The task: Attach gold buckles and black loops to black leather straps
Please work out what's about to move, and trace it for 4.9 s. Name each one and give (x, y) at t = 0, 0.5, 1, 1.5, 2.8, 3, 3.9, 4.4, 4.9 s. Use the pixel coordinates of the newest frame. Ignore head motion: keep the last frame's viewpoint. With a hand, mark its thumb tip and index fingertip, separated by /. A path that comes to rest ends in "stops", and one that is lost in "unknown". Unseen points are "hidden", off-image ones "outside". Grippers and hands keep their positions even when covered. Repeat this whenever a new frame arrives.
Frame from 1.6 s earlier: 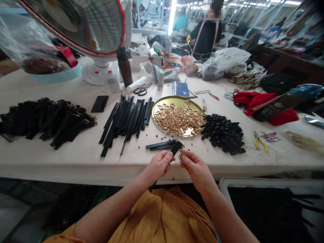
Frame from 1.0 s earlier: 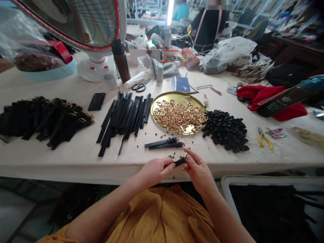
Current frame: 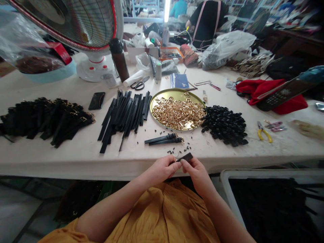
black leather strap: (181, 160) (181, 158) (181, 159) (185, 158) (180, 157) (178, 159) (181, 150) (182, 153) (183, 161)
small black loop: hidden hidden hidden hidden (211, 140) (210, 140) (201, 141) (190, 150) (188, 159)
left hand: (182, 163)/(176, 169) (182, 161)/(177, 168) (182, 162)/(175, 167) (186, 163)/(181, 170) (184, 159)/(181, 164) (182, 162)/(179, 166) (184, 150)/(184, 155) (183, 154)/(183, 160) (180, 164)/(181, 169)
right hand: (182, 161)/(182, 164) (182, 159)/(182, 161) (181, 158)/(182, 161) (184, 158)/(186, 159) (212, 142)/(211, 141) (212, 141)/(212, 140) (202, 141)/(203, 142) (191, 151)/(191, 151) (190, 160)/(190, 161)

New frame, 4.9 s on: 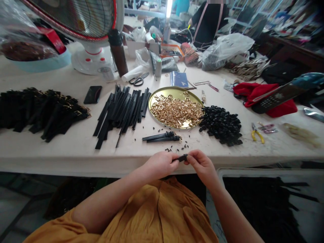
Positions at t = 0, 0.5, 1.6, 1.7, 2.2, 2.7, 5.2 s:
black leather strap: (180, 159) (178, 157) (180, 170) (177, 169) (174, 165) (176, 167) hidden
gold buckle: hidden hidden (184, 167) (186, 166) (189, 162) (188, 165) hidden
small black loop: (185, 157) (182, 156) hidden hidden (180, 164) (179, 166) hidden
bunch of black straps with gold buckles: (162, 137) (162, 137) (162, 137) (162, 137) (162, 137) (162, 137) (46, 115)
left hand: (178, 161)/(179, 167) (180, 159)/(181, 166) (181, 169)/(176, 168) (180, 173)/(177, 171) (177, 170)/(178, 162) (175, 169)/(177, 170) (73, 114)/(66, 106)
right hand: (187, 158)/(187, 159) (185, 154)/(182, 156) (185, 167)/(183, 172) (188, 165)/(185, 170) (183, 160)/(183, 158) (182, 164)/(183, 163) unknown

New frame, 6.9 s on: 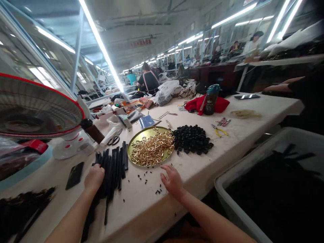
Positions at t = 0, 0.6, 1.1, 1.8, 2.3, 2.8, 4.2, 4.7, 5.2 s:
black leather strap: (96, 177) (160, 204) (158, 209) (158, 194) (161, 196) (160, 196) (147, 183) (146, 191) (155, 194)
small black loop: hidden (179, 150) (176, 162) (166, 184) (165, 188) (164, 192) hidden hidden hidden
gold buckle: hidden hidden hidden hidden hidden hidden (158, 162) (153, 180) (160, 180)
left hand: (102, 168)/(102, 166) (165, 191)/(168, 185) (162, 192)/(167, 186) (158, 196)/(162, 203) (159, 199)/(164, 207) (158, 197)/(163, 205) (147, 184)/(150, 188) (152, 180)/(153, 184) (153, 196)/(158, 204)
right hand: (163, 174)/(160, 168) (180, 150)/(181, 151) (175, 165)/(175, 159) (166, 184)/(166, 181) (166, 187)/(166, 183) (165, 189)/(164, 187) (158, 159)/(159, 161) (153, 181)/(155, 182) (161, 180)/(161, 175)

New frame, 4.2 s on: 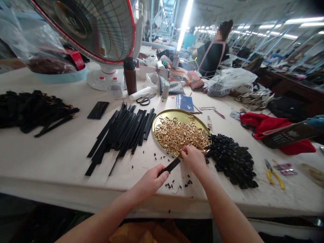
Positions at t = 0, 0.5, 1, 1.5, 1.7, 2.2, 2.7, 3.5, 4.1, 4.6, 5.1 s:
black leather strap: (167, 170) (169, 184) (176, 193) (180, 192) (178, 192) (177, 197) (175, 183) (184, 182) (181, 199) (182, 193) (181, 195)
gold buckle: (181, 153) (184, 179) (189, 183) (178, 190) (175, 190) (176, 196) hidden hidden hidden (181, 193) (187, 195)
small black loop: hidden hidden hidden hidden hidden hidden (229, 167) (214, 170) (195, 191) (185, 193) (187, 197)
left hand: (168, 172)/(167, 177) (183, 179)/(178, 181) (175, 196)/(173, 203) (183, 198)/(175, 201) (180, 198)/(173, 200) (182, 203)/(171, 205) (181, 187)/(179, 189) (190, 184)/(186, 191) (193, 197)/(189, 205) (181, 200)/(186, 182) (180, 198)/(182, 180)
right hand: (184, 150)/(183, 153) (185, 182)/(182, 180) (193, 186)/(190, 178) (186, 191)/(185, 197) (183, 192)/(182, 198) (180, 198)/(180, 198) (227, 166)/(225, 165) (219, 172)/(214, 163) (198, 196)/(197, 183) (190, 193)/(187, 190) (186, 195)/(180, 192)

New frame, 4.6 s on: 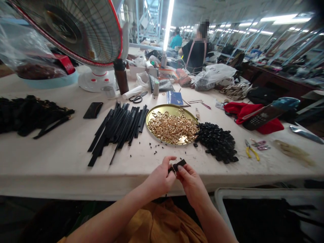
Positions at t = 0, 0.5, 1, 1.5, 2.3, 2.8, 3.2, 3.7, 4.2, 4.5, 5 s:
black leather strap: (173, 168) (173, 170) (170, 173) (173, 178) (173, 185) (169, 180) (172, 181) (173, 183) (174, 185) (171, 181) (173, 177)
small black loop: hidden hidden (177, 178) (177, 178) (175, 180) (174, 181) (174, 181) (175, 183) (177, 185) (175, 181) (176, 177)
gold buckle: (173, 168) (177, 169) (182, 171) (186, 177) (182, 185) (185, 180) (185, 183) (184, 185) (187, 184) (186, 180) hidden
small black loop: (176, 167) (178, 170) (180, 173) (181, 176) (180, 178) (179, 179) hidden hidden hidden hidden hidden
left hand: (173, 172)/(177, 159) (172, 173)/(174, 160) (173, 176)/(170, 176) (176, 181)/(178, 182) (172, 188)/(178, 183) (171, 184)/(171, 184) (173, 185)/(171, 188) (174, 181)/(172, 190) (176, 185)/(172, 193) (175, 186)/(172, 192) (174, 177)/(172, 187)
right hand: (180, 166)/(178, 165) (176, 168)/(172, 168) (179, 173)/(180, 177) (181, 176)/(181, 172) (178, 185)/(175, 183) (179, 178)/(177, 178) (178, 180)/(176, 180) (178, 182)/(176, 182) (181, 183)/(177, 183) (179, 178)/(176, 176) (179, 173)/(173, 170)

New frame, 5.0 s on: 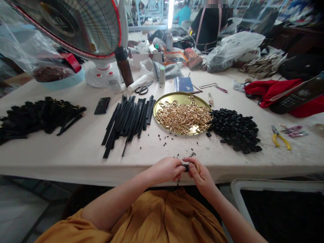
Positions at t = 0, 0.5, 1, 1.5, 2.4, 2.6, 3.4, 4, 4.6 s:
black leather strap: (183, 168) (178, 151) (171, 153) stops
small black loop: (186, 168) (183, 159) (180, 151) stops
black leather strap: hidden hidden (133, 117) (132, 114) (180, 171) (176, 170) (184, 160) (181, 161) (180, 163)
small black loop: hidden hidden hidden hidden (200, 145) (194, 145) (195, 153) (192, 156) (190, 160)
left hand: (184, 168)/(182, 178) (183, 154)/(178, 159) (134, 121)/(135, 122) (139, 122)/(136, 120) (185, 156)/(180, 155) (183, 157)/(181, 157) (182, 161)/(180, 162) (179, 163)/(178, 166) (177, 164)/(177, 168)
right hand: (189, 164)/(183, 161) (185, 149)/(183, 149) (187, 146)/(186, 144) (195, 145)/(192, 143) (201, 143)/(198, 140) (194, 145)/(192, 141) (197, 151)/(198, 151) (194, 156)/(190, 151) (193, 159)/(190, 154)

